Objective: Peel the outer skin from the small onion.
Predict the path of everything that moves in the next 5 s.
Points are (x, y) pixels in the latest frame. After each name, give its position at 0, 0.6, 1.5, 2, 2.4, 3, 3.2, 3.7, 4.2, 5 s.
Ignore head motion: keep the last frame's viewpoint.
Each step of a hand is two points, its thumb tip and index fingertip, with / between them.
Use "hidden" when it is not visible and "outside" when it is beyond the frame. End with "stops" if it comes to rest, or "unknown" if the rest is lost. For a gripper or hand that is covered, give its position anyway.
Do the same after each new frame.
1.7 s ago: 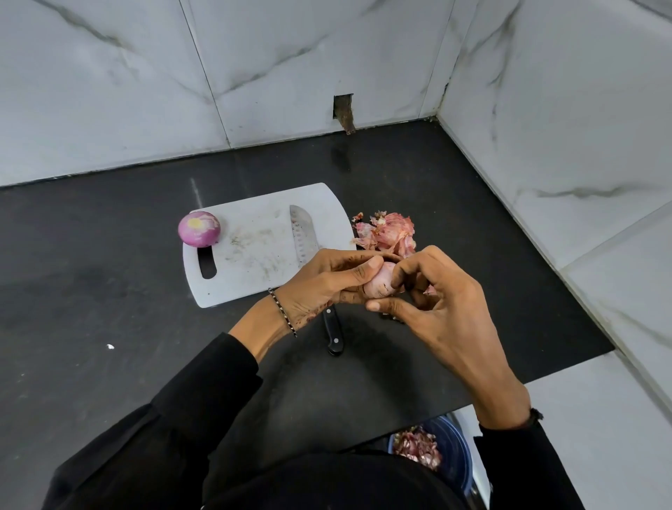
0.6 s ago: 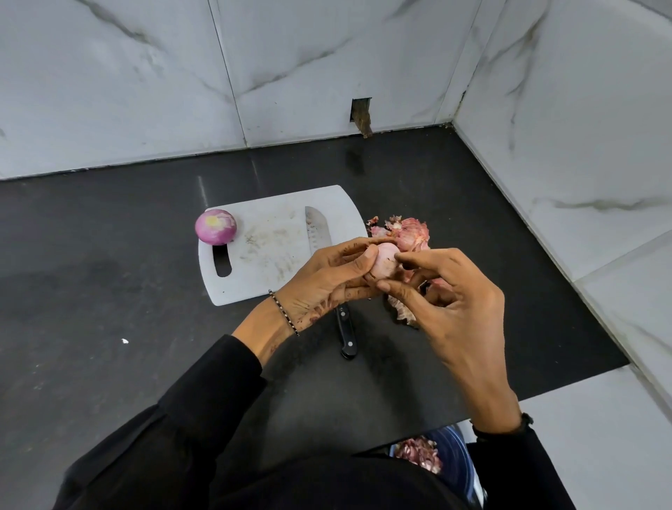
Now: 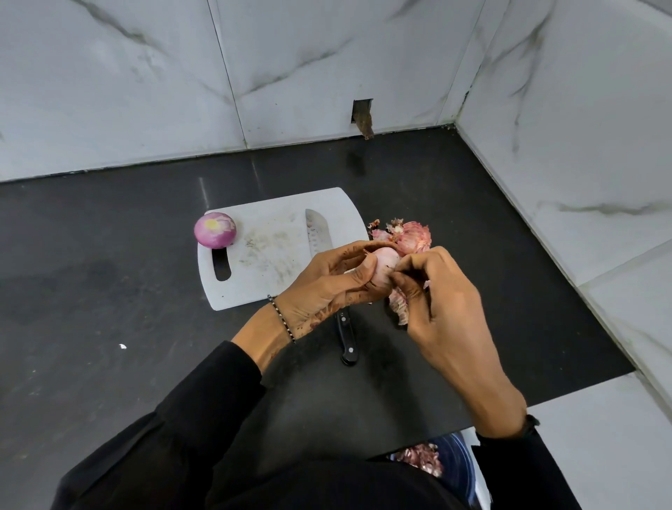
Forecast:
small pale pink onion: (383, 266) (391, 249) (405, 242) (412, 240) (416, 251) (407, 242) (412, 244) (420, 248) (410, 242) (405, 243)
left hand: (373, 263)/(387, 247) (388, 245)/(402, 226) (402, 238)/(415, 216) (405, 238)/(414, 219) (415, 244)/(417, 230) (398, 235)/(410, 225) (404, 239)/(414, 226) (416, 246)/(422, 226) (402, 235)/(415, 231) (396, 234)/(408, 234)
right hand: (396, 282)/(395, 276) (391, 281)/(411, 242) (395, 276)/(413, 269) (413, 268)/(424, 243) (424, 262)/(427, 261) (438, 267)/(438, 257) (451, 253)/(447, 238) (442, 258)/(436, 250) (453, 277)/(440, 266) (434, 259)/(430, 259)

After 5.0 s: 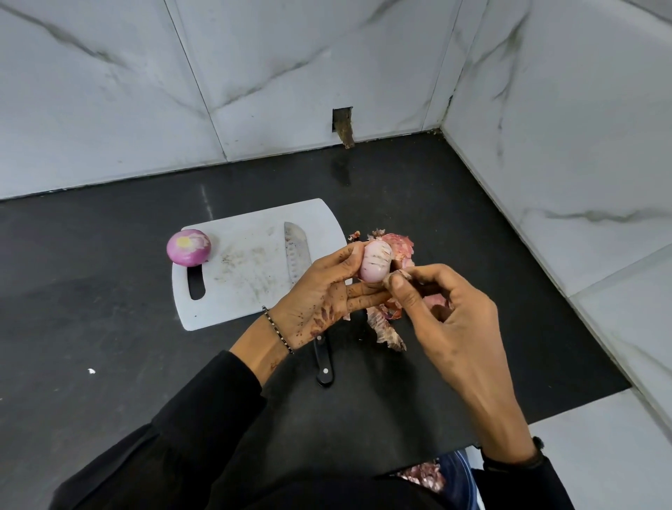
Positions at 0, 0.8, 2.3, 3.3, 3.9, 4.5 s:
small pale pink onion: (375, 261) (380, 268) (376, 293) hidden (387, 298) (375, 297)
left hand: (362, 253)/(380, 250) (373, 263)/(380, 251) (374, 285)/(389, 270) (385, 297)/(396, 302) (386, 289)/(398, 277) (374, 286)/(397, 289)
right hand: (398, 280)/(395, 279) (431, 266)/(421, 251) (389, 203)/(388, 192) (385, 214)/(393, 213) (406, 189)/(359, 222) (408, 196)/(380, 251)

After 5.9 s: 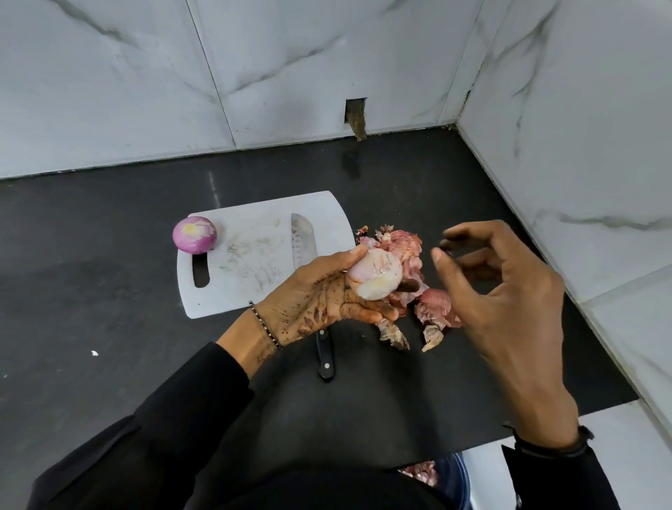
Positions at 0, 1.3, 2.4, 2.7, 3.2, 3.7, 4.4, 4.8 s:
small pale pink onion: (376, 273) (409, 279) (415, 257) (414, 253) (414, 257) (410, 257) stops
left hand: (372, 250)/(395, 260) (412, 251)/(432, 284) (406, 240)/(430, 247) (407, 241)/(432, 246) (403, 245)/(429, 248) (402, 242)/(425, 243) (397, 244)/(418, 245) (405, 242)/(418, 249)
right hand: (434, 258)/(440, 240) (444, 285)/(444, 268) (410, 287)/(427, 259) (406, 287)/(420, 276) (408, 288)/(429, 262) (405, 285)/(434, 262) (404, 283)/(421, 273) (426, 276)/(422, 263)

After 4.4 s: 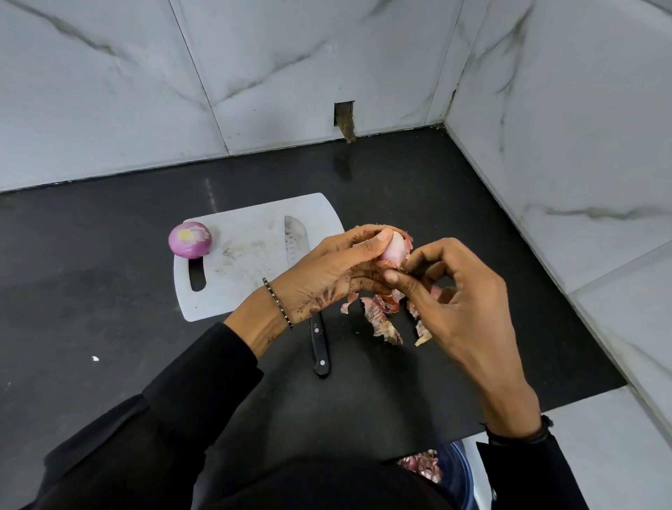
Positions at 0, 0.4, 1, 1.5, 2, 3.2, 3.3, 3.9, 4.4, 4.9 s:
small pale pink onion: (392, 250) (395, 254) (374, 250) (389, 253) (371, 247) (386, 268) (384, 265) stops
left hand: (383, 241)/(404, 241) (391, 238)/(404, 245) (372, 225)/(380, 243) (387, 237)/(398, 254) (360, 228)/(378, 255) (382, 243)/(398, 258) (381, 241)/(393, 265) (384, 244)/(399, 263) (382, 247)/(393, 267) (379, 243)/(394, 258)
right hand: (390, 277)/(406, 267) (411, 271)/(407, 257) (428, 284)/(427, 271) (404, 268)/(405, 263) (432, 270)/(434, 270) (371, 288)/(396, 261) (371, 287)/(393, 277) (371, 289)/(391, 284) (371, 287)/(394, 267) (375, 288)/(396, 254)

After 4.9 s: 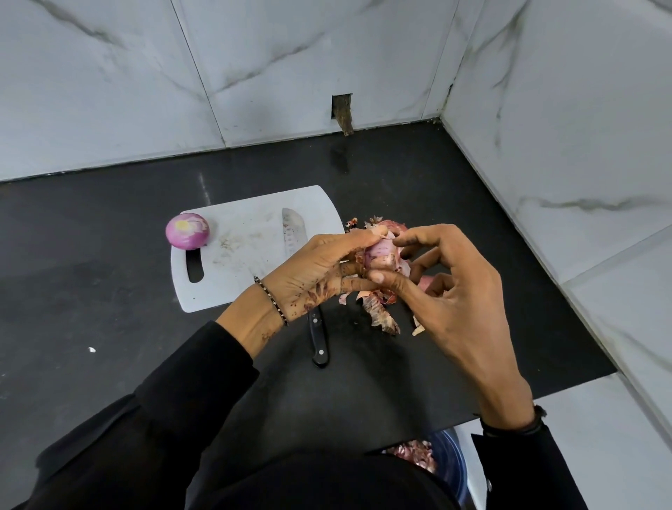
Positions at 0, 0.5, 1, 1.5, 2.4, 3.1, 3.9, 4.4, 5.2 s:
small pale pink onion: (381, 252) (385, 249) (387, 253) (381, 262) (370, 256) (368, 255) (379, 260) (375, 259) (367, 261)
left hand: (379, 231)/(394, 246) (385, 229)/(388, 247) (391, 238)/(383, 252) (387, 247)/(377, 262) (372, 245)/(369, 243) (370, 246)/(369, 240) (370, 240)/(374, 251) (375, 242)/(371, 249) (358, 243)/(362, 247)
right hand: (376, 274)/(397, 241) (417, 257)/(417, 246) (413, 255)/(410, 241) (393, 264)/(406, 248) (394, 268)/(393, 265) (390, 269)/(391, 263) (411, 272)/(407, 259) (394, 266)/(396, 265) (424, 281)/(421, 270)

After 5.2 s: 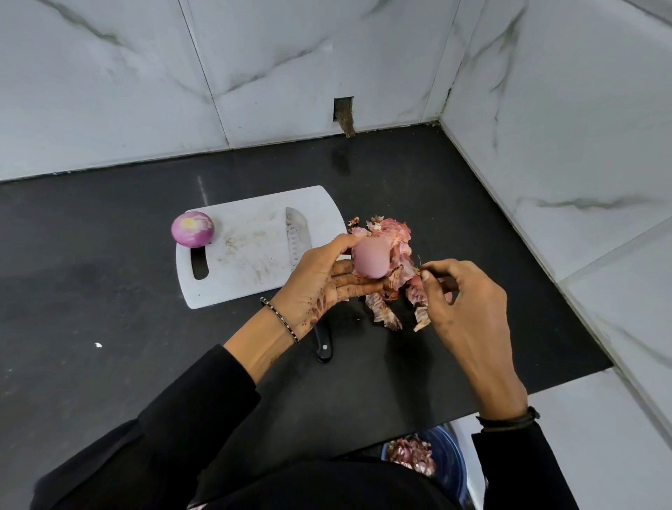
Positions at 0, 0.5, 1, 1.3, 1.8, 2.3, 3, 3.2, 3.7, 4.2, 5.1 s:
small pale pink onion: (371, 257) (363, 259) (364, 259) (373, 259) (382, 260) stops
left hand: (362, 239)/(366, 243) (355, 239)/(361, 248) (358, 240)/(361, 249) (368, 241)/(373, 251) (380, 248)/(383, 259) (384, 243)/(392, 253) (385, 247)/(394, 263) (384, 248)/(395, 264) (383, 248)/(394, 264) (383, 248)/(391, 266) (382, 245)/(391, 269)
right hand: (426, 277)/(423, 267) (425, 279)/(426, 271) (419, 289)/(418, 277) (404, 261)/(408, 262) (374, 267)/(404, 264) (424, 248)/(423, 249) (365, 285)/(388, 278) (364, 284)/(390, 264) (364, 285)/(396, 259) (364, 285)/(393, 262) (366, 280)/(395, 275)

